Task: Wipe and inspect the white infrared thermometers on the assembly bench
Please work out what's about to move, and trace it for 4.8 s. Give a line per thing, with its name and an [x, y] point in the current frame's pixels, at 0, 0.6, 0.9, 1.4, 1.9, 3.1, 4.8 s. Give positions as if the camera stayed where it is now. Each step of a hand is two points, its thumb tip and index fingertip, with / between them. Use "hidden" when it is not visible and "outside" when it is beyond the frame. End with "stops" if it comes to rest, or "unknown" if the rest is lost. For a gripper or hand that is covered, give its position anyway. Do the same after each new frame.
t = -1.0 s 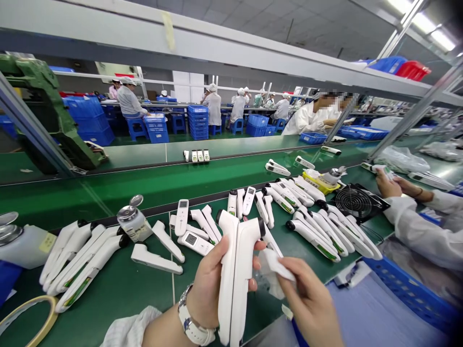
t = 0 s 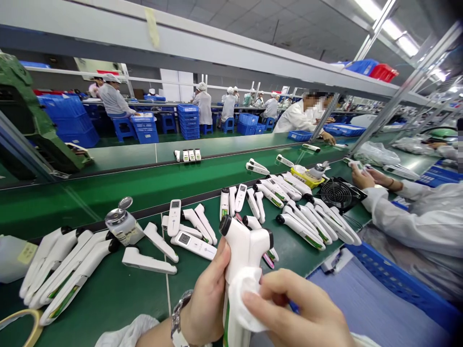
white infrared thermometer: [234, 265] [244, 287] [240, 279] [238, 280] [224, 267] [231, 265] hidden
white infrared thermometer: [255, 262] [258, 232] [257, 256] [262, 244] [239, 272] [256, 272] hidden
white wiping cloth: [247, 297] [250, 255] [267, 245] [256, 270] [258, 264] stops
pair of white thermometers: [257, 168] [257, 168] [257, 168] [257, 168] [257, 168] [257, 168] [217, 171]
left hand: [230, 240]/[252, 235] [242, 246]/[248, 235] [240, 244]/[244, 232] [240, 245]/[246, 230] [223, 229]/[248, 232] [240, 244]/[235, 220] unknown
right hand: [259, 302]/[239, 289] [270, 261]/[252, 250] [279, 254]/[263, 242] [270, 285]/[247, 279] [264, 275]/[253, 252] [255, 299]/[240, 282] [224, 177]/[226, 173]

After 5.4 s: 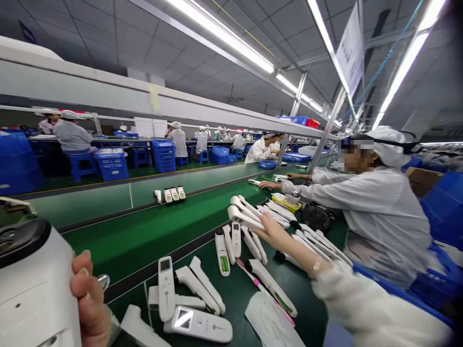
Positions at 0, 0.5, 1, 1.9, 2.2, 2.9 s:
white infrared thermometer: hidden [138, 297] [181, 321] [212, 332] [213, 329] [217, 320]
white infrared thermometer: hidden [181, 344] outside outside outside outside
white wiping cloth: [271, 321] [271, 321] [269, 314] [242, 319] [244, 338] [241, 320]
pair of white thermometers: [246, 213] [299, 286] [324, 323] stops
right hand: [253, 231]/[254, 223] [299, 306]/[296, 286] [278, 316]/[265, 302] outside/[247, 345] outside outside

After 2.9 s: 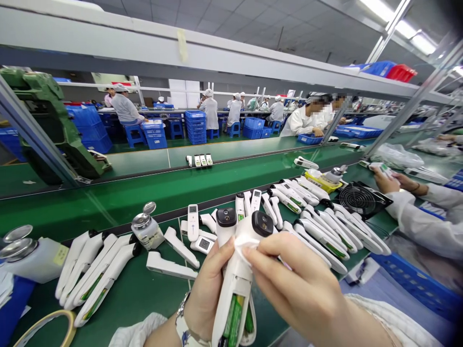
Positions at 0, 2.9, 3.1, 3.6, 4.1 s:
white infrared thermometer: [225, 233] hidden hidden [238, 243] [211, 226]
white infrared thermometer: [239, 281] hidden hidden [250, 288] [221, 273]
white wiping cloth: [246, 247] [254, 291] [263, 297] [264, 292] [265, 287]
right hand: [264, 272]/[246, 257] [281, 320]/[270, 324] [281, 317]/[268, 319] unknown

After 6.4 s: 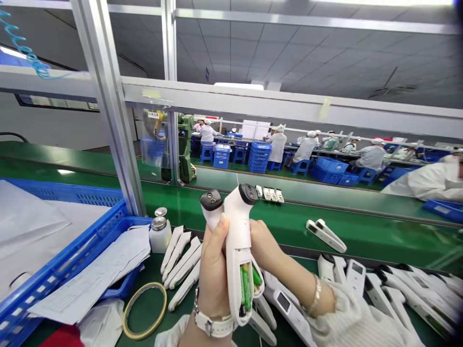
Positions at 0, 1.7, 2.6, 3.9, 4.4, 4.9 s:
white infrared thermometer: [213, 217] [278, 239] [284, 249] [239, 219] [214, 212] [252, 226]
white infrared thermometer: [239, 251] [307, 292] [317, 295] [261, 253] [236, 247] [278, 267]
white wiping cloth: hidden [331, 287] [319, 331] hidden hidden outside
pair of white thermometers: [326, 234] [326, 234] [326, 234] [326, 234] [258, 216] outside
left hand: [230, 215]/[236, 206] [295, 245]/[303, 241] [311, 256]/[291, 234] [257, 219]/[249, 211] [229, 216]/[232, 212] [270, 231]/[270, 224]
right hand: [233, 235]/[234, 236] [334, 289]/[339, 292] [335, 319]/[329, 319] [270, 251]/[266, 246] [257, 222]/[259, 219] outside

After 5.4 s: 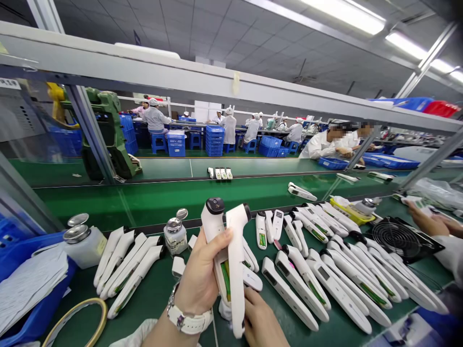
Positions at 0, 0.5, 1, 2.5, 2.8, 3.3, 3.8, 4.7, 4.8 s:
white infrared thermometer: [216, 241] [228, 247] [220, 230] [217, 238] [220, 239] [215, 246] [227, 246] [225, 235] [227, 235]
white infrared thermometer: [236, 267] [249, 277] [234, 273] [243, 275] [246, 277] [245, 274] [254, 280] [246, 277] [251, 280]
white wiping cloth: [226, 308] [270, 243] hidden [272, 269] [267, 273] [264, 277] [270, 285] [287, 273] [273, 272]
left hand: [231, 228]/[226, 215] [247, 237]/[239, 222] [230, 230]/[254, 231] [232, 236]/[238, 228] [234, 238]/[237, 231] [234, 246]/[233, 231] [241, 244]/[242, 234] [236, 233]/[258, 237] [239, 236]/[256, 236]
right hand: [242, 314]/[230, 306] [269, 271]/[251, 262] [312, 295]/[299, 287] [253, 267]/[265, 276] [255, 268]/[263, 281] [258, 269]/[264, 285] [260, 271]/[267, 284] [279, 272]/[285, 270] [265, 272]/[271, 265]

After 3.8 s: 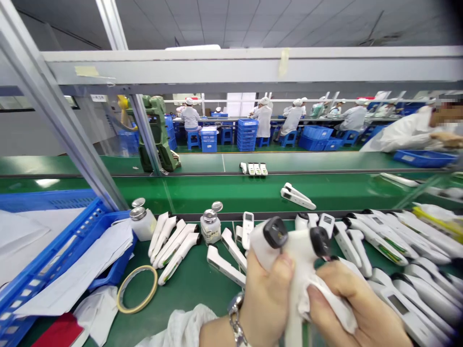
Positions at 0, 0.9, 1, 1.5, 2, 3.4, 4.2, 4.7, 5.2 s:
white infrared thermometer: [267, 246] [263, 233] [265, 234] [269, 242] [268, 237] hidden hidden [241, 216] [268, 239]
white infrared thermometer: [301, 289] [289, 283] [295, 287] [303, 298] [301, 293] hidden hidden [258, 259] [295, 291]
white wiping cloth: [327, 301] [331, 292] [310, 286] [312, 278] [322, 279] hidden [275, 295] [275, 295] [341, 297]
pair of white thermometers: [297, 197] [297, 197] [297, 197] [297, 197] [297, 197] [235, 192] [277, 223] [376, 295] [376, 295]
left hand: [286, 247]/[284, 236] [277, 233]/[304, 242] [280, 237]/[301, 240] [291, 247]/[279, 227] [285, 239]/[295, 236] unknown
right hand: [309, 280]/[319, 298] [335, 288]/[345, 288] [316, 283]/[326, 277] [317, 276]/[328, 285] [321, 266]/[332, 280] [235, 201]/[236, 198] unknown

